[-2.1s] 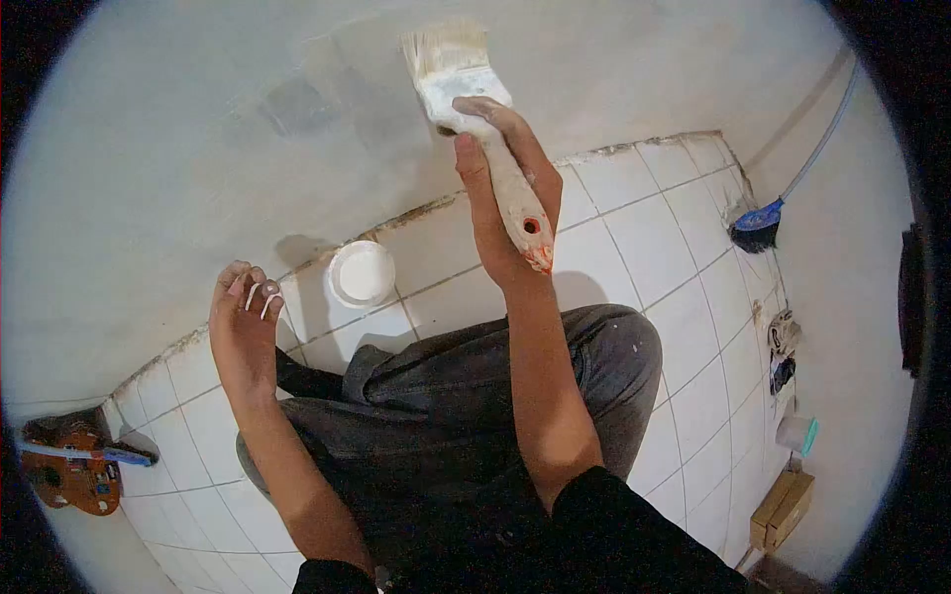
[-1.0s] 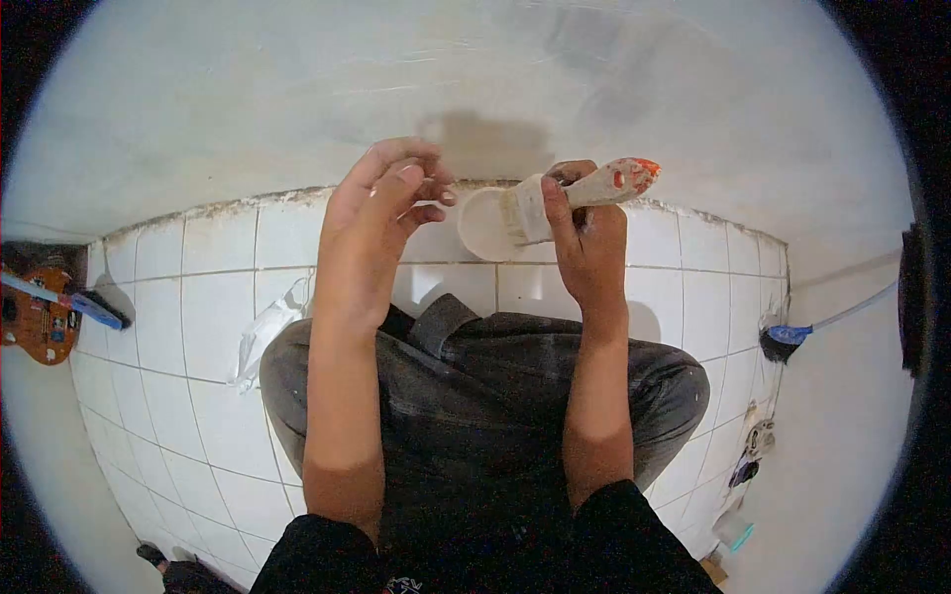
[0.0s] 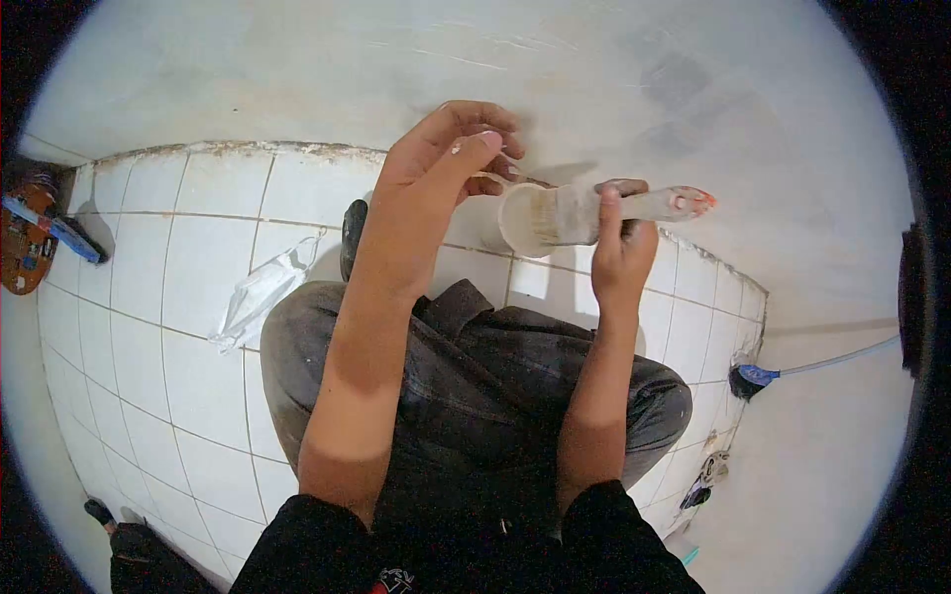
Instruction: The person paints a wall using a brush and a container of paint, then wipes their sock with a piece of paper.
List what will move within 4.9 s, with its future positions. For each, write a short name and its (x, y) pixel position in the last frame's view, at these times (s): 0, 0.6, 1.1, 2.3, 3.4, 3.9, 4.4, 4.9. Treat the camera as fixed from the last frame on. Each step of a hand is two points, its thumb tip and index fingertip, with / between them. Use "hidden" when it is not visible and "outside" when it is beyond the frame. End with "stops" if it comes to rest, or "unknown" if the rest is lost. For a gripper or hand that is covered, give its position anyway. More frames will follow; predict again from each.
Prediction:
wide paint brush with white-stained orange handle: (612, 209) (765, 277) (782, 265) (758, 244) (608, 196) (674, 210) (778, 275) (795, 267)
left hand: (494, 136)/(510, 121) (508, 147)/(505, 137) (527, 159)/(519, 149) (527, 165)/(516, 151) (529, 153)/(526, 140) (511, 141)/(504, 130) (520, 153)/(514, 150) (526, 166)/(520, 161)
right hand: (607, 189)/(600, 194) (791, 294)/(782, 261) (794, 284)/(790, 254) (769, 250)/(763, 228) (598, 183)/(599, 184) (696, 195)/(672, 191) (811, 299)/(797, 268) (779, 300)/(779, 285)

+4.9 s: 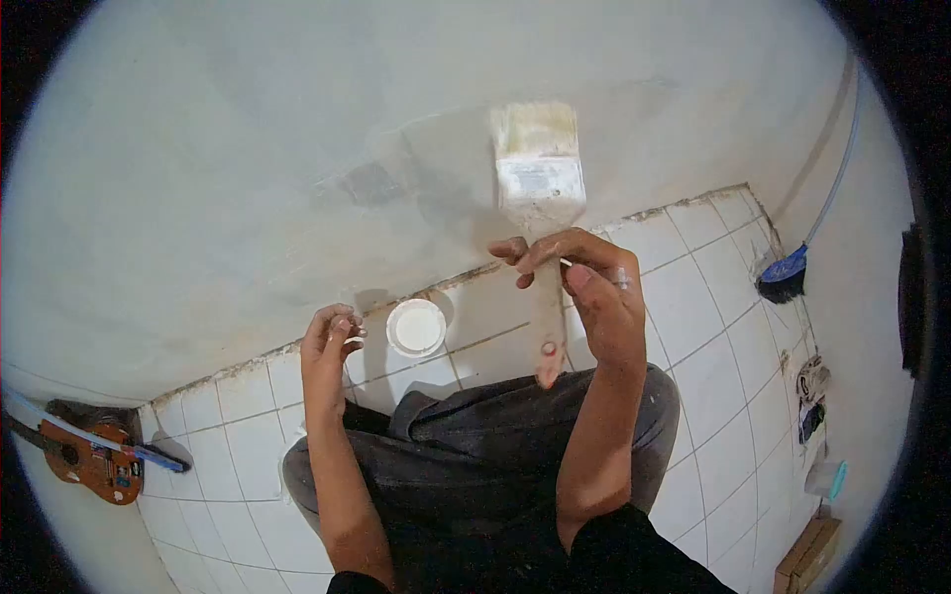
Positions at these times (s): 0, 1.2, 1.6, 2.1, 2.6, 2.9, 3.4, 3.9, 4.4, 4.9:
wide paint brush with white-stained orange handle: (544, 220) (450, 219) (439, 215) (461, 205) (444, 211) (436, 193) (442, 213) (441, 204) (471, 259) (458, 280)
left hand: (343, 318)/(349, 312) (341, 319)/(347, 311) (331, 322)/(337, 311) (318, 325)/(325, 312) (311, 324)/(318, 311) stops
right hand: (556, 264)/(530, 257) (458, 248)/(452, 200) (448, 240)/(437, 197) (473, 256)/(460, 182) (463, 265)/(450, 190) (453, 236)/(432, 169) (461, 257)/(441, 192) (468, 259)/(448, 194) (511, 277)/(477, 253) (455, 267)/(458, 261)

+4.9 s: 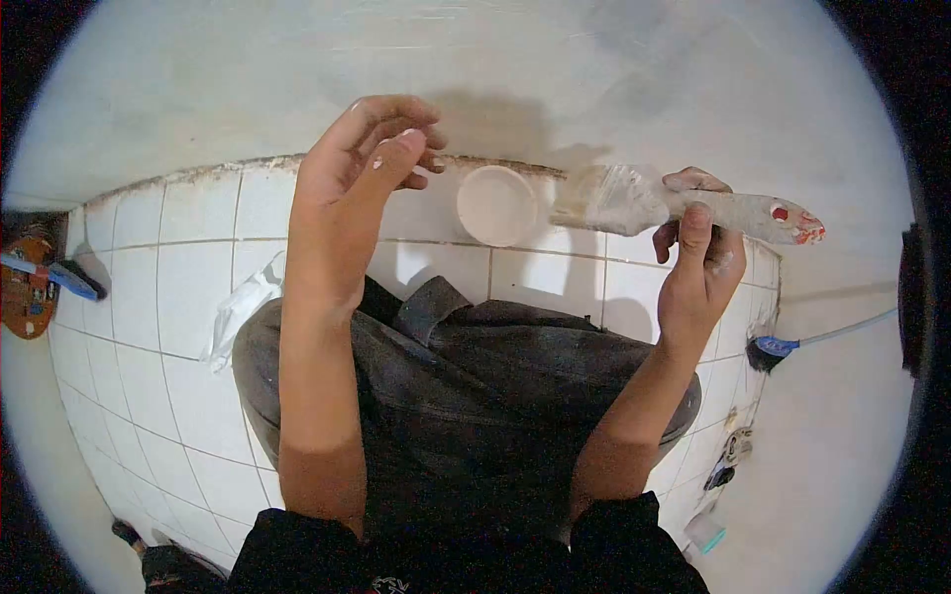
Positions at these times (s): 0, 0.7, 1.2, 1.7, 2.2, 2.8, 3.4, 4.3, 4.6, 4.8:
wide paint brush with white-stained orange handle: (676, 206) (563, 190) (556, 192) (561, 191) (646, 187) (741, 217) (822, 240) (834, 126) hidden hidden
left hand: (417, 128)/(433, 115) (341, 119)/(379, 92) (323, 117)/(367, 88) (321, 118)/(364, 90) (333, 115)/(365, 98) (431, 138)/(437, 127) (438, 136)/(446, 130) (373, 120)/(394, 109) stops
right hand: (701, 196)/(675, 182) (570, 182)/(568, 170) (565, 186)/(564, 174) (576, 177)/(574, 167) (701, 183)/(660, 162) (779, 249)/(753, 192) (806, 267)/(818, 227) (840, 146)/(823, 101) unknown

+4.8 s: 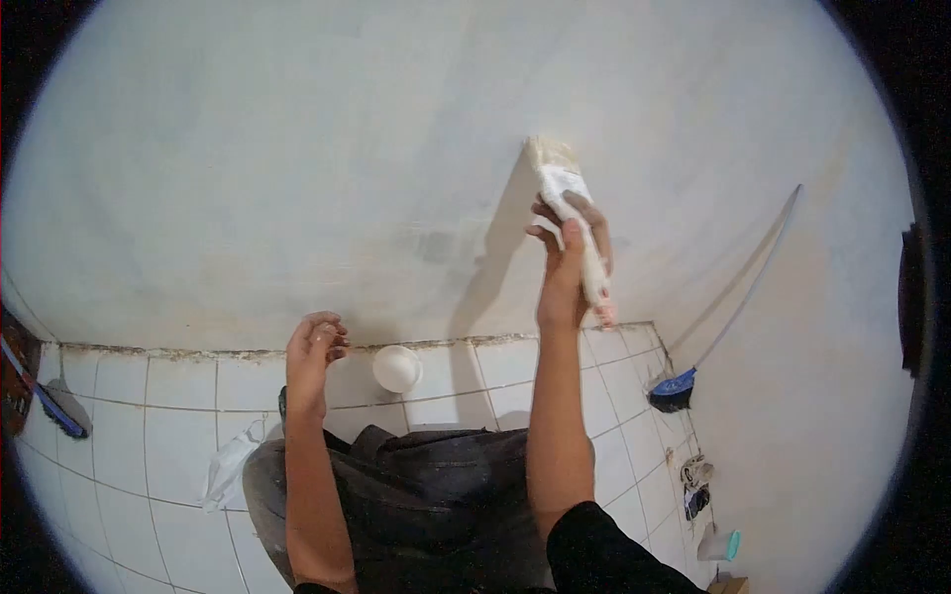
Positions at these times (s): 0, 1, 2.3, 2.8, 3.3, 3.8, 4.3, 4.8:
wide paint brush with white-stained orange handle: (571, 208) (540, 237) (489, 339) (456, 341) (426, 349) (428, 351) (459, 343) (465, 349)
left hand: (330, 325)/(337, 320) (334, 325)/(340, 320) (336, 327)/(338, 322) (317, 320)/(325, 315) (250, 326)/(255, 312) stops
right hand: (574, 217)/(569, 194) (549, 244)/(539, 228) (490, 327)/(483, 336) (456, 331)/(451, 334) (425, 340)/(425, 341) (427, 342)/(424, 342) (480, 324)/(462, 325) (480, 329)/(462, 326)

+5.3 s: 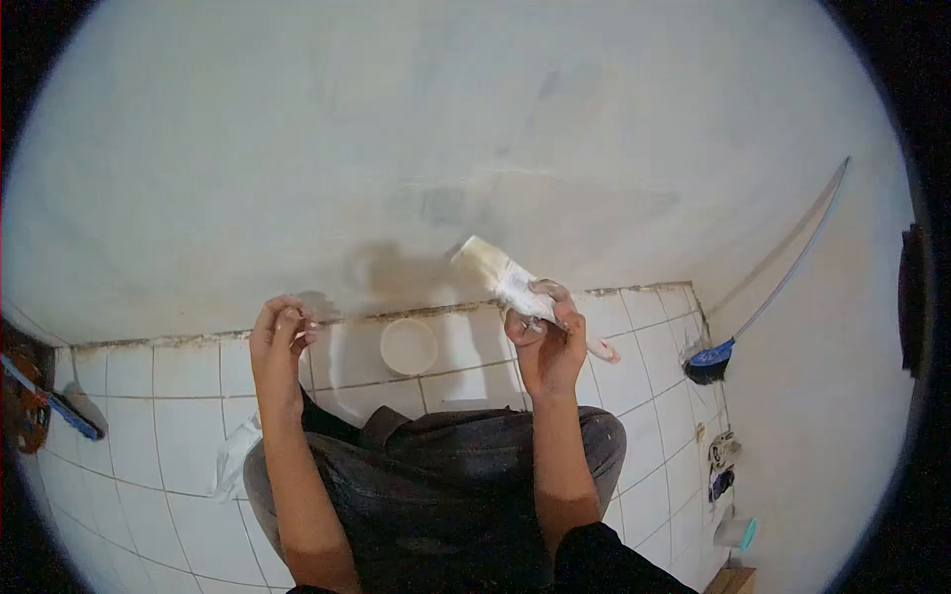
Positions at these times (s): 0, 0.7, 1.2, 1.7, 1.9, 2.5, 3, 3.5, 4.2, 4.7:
wide paint brush with white-stained orange handle: (532, 297) (611, 259) (644, 244) (606, 245) (599, 250) (613, 249) (629, 245) (646, 241) (667, 263) (667, 230)
left hand: (293, 308)/(298, 301) (326, 307)/(331, 306) (340, 312)/(337, 307) (349, 308)/(344, 306) (345, 310)/(342, 307) (345, 315)/(343, 309) (353, 315)/(348, 311) (351, 317)/(348, 313) (329, 318)/(331, 309) (323, 315)/(326, 307)
right hand: (569, 297)/(540, 282) (613, 269)/(614, 240) (656, 255)/(639, 231) (606, 263)/(605, 237) (600, 265)/(601, 242) (615, 259)/(614, 234) (633, 249)/(625, 229) (652, 247)/(641, 225) (683, 267)/(689, 239) (660, 255)/(680, 214)

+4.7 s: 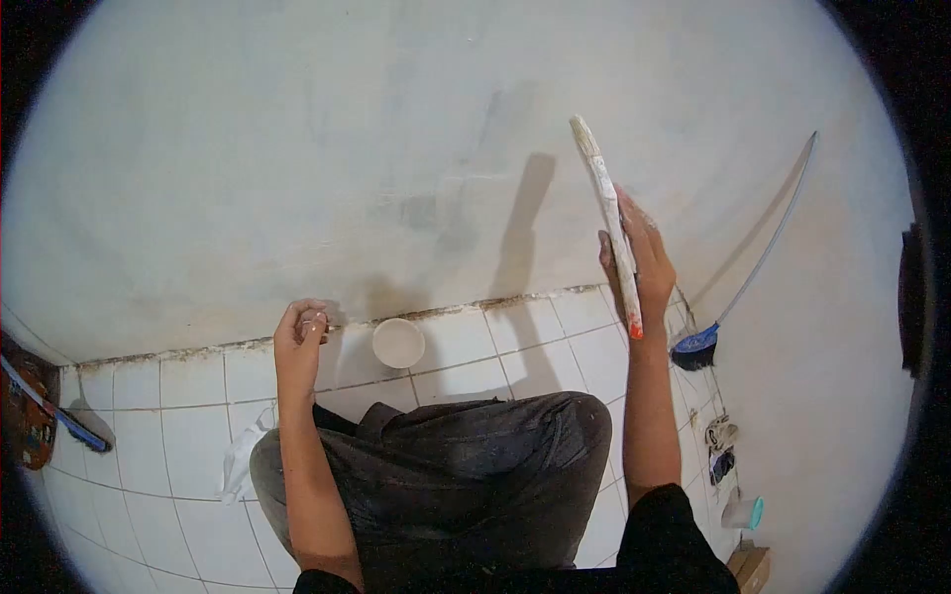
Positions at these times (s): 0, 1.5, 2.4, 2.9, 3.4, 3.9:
wide paint brush with white-stained orange handle: (609, 211) (579, 226) (619, 170) (569, 202) (585, 188) (557, 199)
right hand: (608, 234)/(618, 195) (585, 256)/(575, 210) (619, 185)/(609, 143) (579, 230)/(561, 185) (594, 205)/(573, 162) (571, 230)/(556, 179)

